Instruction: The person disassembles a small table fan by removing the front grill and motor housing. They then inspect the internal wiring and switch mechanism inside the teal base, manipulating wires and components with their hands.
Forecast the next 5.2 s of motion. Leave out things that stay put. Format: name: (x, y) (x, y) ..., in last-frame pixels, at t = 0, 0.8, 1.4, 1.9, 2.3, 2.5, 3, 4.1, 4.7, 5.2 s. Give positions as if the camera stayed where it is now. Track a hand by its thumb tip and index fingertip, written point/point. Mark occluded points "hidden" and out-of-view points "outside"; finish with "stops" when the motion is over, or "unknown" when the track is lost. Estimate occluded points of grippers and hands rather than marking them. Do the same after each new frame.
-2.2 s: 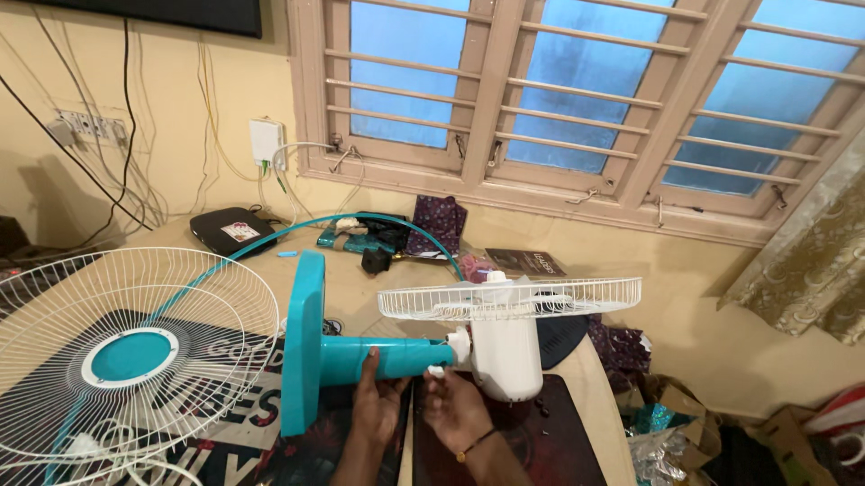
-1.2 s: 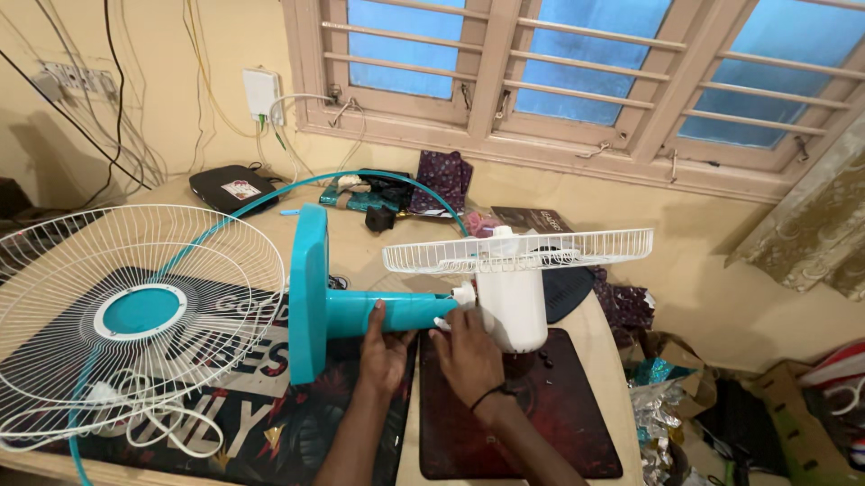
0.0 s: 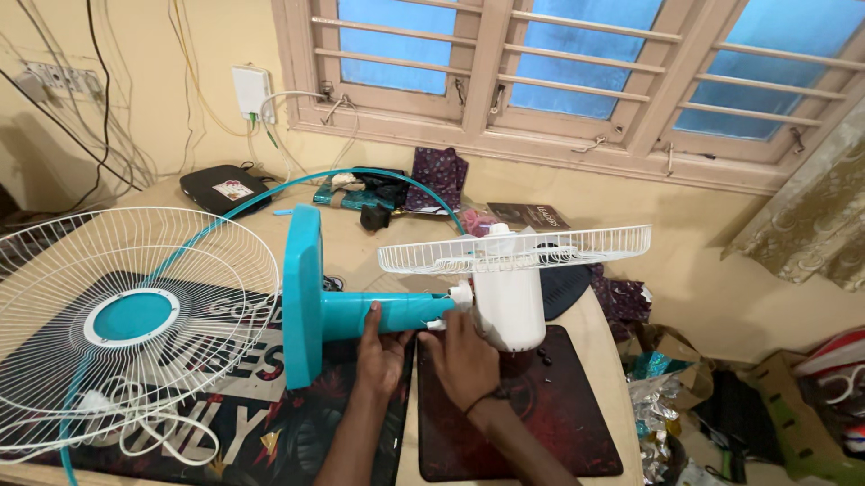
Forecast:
right hand: (427, 336)/(448, 318) (444, 313)/(449, 318) (454, 324)/(438, 339) (429, 321)/(447, 315) (432, 321)/(447, 322) (435, 310)/(442, 322) (450, 314)/(430, 336) (448, 331)/(452, 324) (428, 332)/(449, 323) (431, 320)/(448, 328)

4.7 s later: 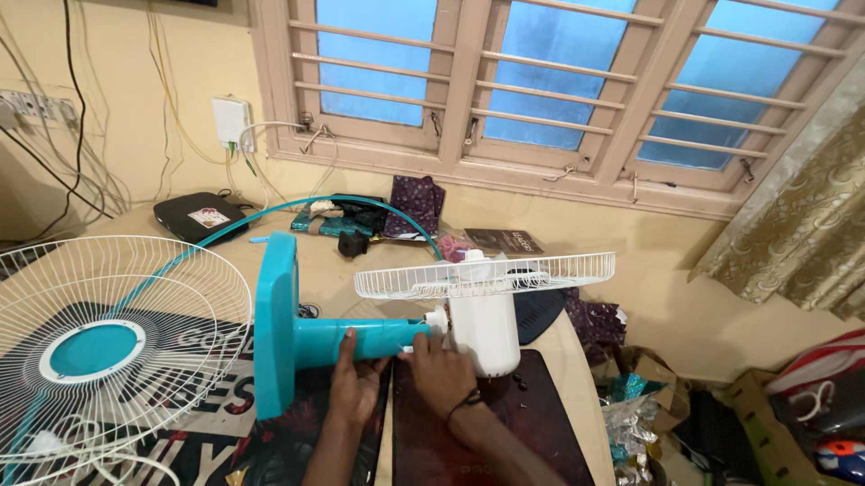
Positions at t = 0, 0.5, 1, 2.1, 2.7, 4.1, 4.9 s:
right hand: (402, 355)/(424, 345) (406, 343)/(423, 350) (397, 353)/(423, 346) (411, 339)/(419, 356) (410, 338)/(416, 361) stops

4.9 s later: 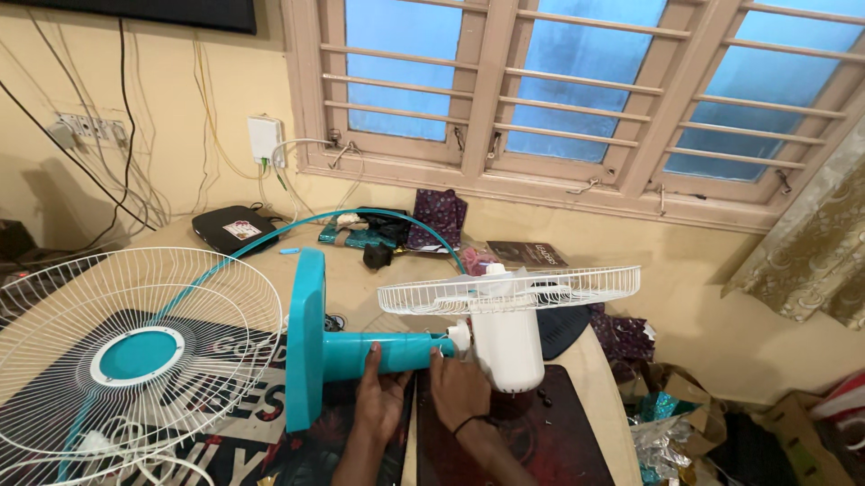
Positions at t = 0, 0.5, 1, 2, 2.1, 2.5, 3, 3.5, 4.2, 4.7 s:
left hand: (374, 349)/(385, 342) (373, 349)/(382, 342) (374, 348)/(382, 339) (375, 348)/(381, 338) (375, 347)/(382, 339) (373, 349)/(381, 339) (372, 351)/(380, 343) (370, 354)/(379, 345) (388, 372)/(391, 374) (421, 359)/(410, 353)
right hand: (434, 350)/(444, 378) (434, 349)/(441, 377) (434, 351)/(439, 379) (437, 347)/(437, 373) (436, 348)/(438, 373) (442, 349)/(441, 376) (439, 352)/(431, 389) (465, 362)/(463, 376) (484, 358)/(535, 329) (485, 370)/(549, 357)

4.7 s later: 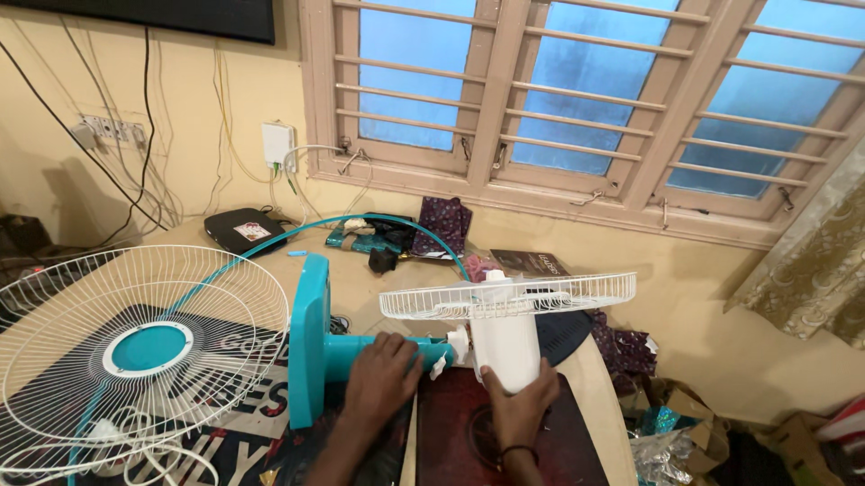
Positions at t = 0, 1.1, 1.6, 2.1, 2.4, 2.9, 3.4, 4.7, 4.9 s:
teal and white table fan body: (438, 346) (435, 337) (437, 335) (437, 333) (440, 333) (438, 335) (437, 335) (445, 317) (452, 315)
left hand: (422, 357)/(412, 351) (424, 366)/(389, 347) (420, 359)/(398, 327) (442, 363)/(427, 347) (416, 353)/(402, 342) (305, 325)/(298, 314) (324, 348)/(321, 332) (347, 344)/(339, 322) (365, 342)/(352, 322)
right hand: (485, 371)/(547, 361) (485, 361)/(533, 333) (489, 353)/(533, 323) (488, 354)/(537, 324) (483, 362)/(520, 323) (469, 362)/(520, 322) (473, 356)/(536, 311) (489, 326)/(528, 285) (492, 327)/(532, 289)

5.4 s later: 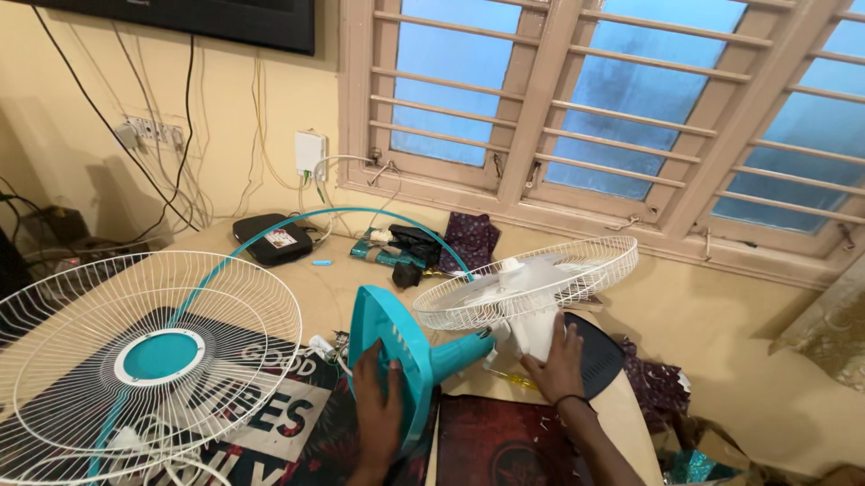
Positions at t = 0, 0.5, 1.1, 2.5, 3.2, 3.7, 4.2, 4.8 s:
teal and white table fan body: (476, 339) (477, 339) (481, 343) (477, 327) (488, 327) (491, 327) (491, 329) (477, 320)
left hand: (394, 363)/(378, 342) (339, 325)/(331, 315) (374, 314)/(378, 343) (392, 345)/(399, 368) (407, 344)/(414, 374) (418, 349)/(423, 369) (438, 359)/(429, 362) (429, 358)/(419, 362)
right hand: (523, 358)/(563, 315) (511, 361)/(540, 340) (518, 352)/(523, 358) (467, 337)/(481, 326) (519, 346)/(519, 344) (582, 273)/(585, 286) (542, 284)/(537, 284) (562, 290)/(547, 292)

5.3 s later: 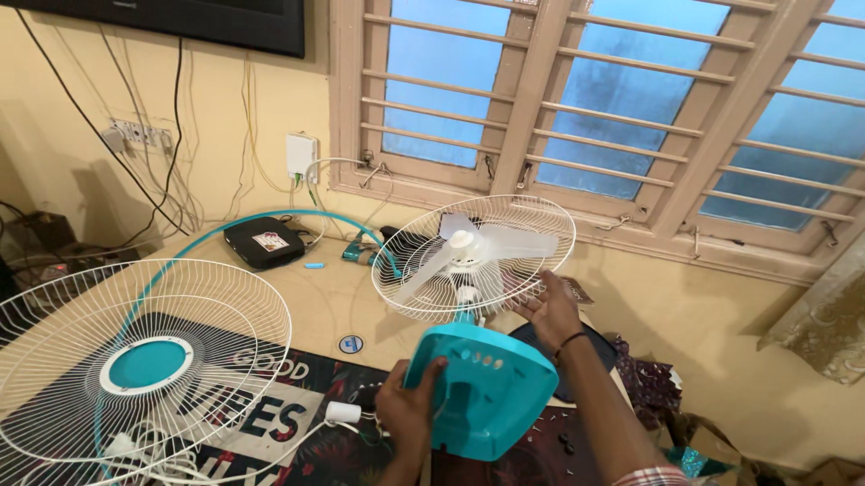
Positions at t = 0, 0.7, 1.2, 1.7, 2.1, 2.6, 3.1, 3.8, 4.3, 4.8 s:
black switch unit with wires: (370, 398) (370, 398) (370, 398) (370, 398) (380, 414) (388, 428) (389, 423) (383, 456) outside outside
left hand: (441, 359)/(424, 369) (451, 361)/(436, 375) (453, 359)/(439, 371) (449, 367)/(439, 366) (415, 410)/(404, 366) (378, 399)/(369, 376) (389, 405)/(377, 393) (379, 420)/(367, 404) (392, 437)/(383, 407) (417, 440)/(411, 410)
right hand: (543, 270)/(538, 270) (590, 364)/(526, 345) (567, 376)/(534, 358) (565, 379)/(536, 366) (552, 394)/(530, 376) (525, 408)/(557, 391) (516, 407)/(552, 386) (524, 436)/(566, 411) (469, 450)/(476, 430) (424, 470)/(427, 450)

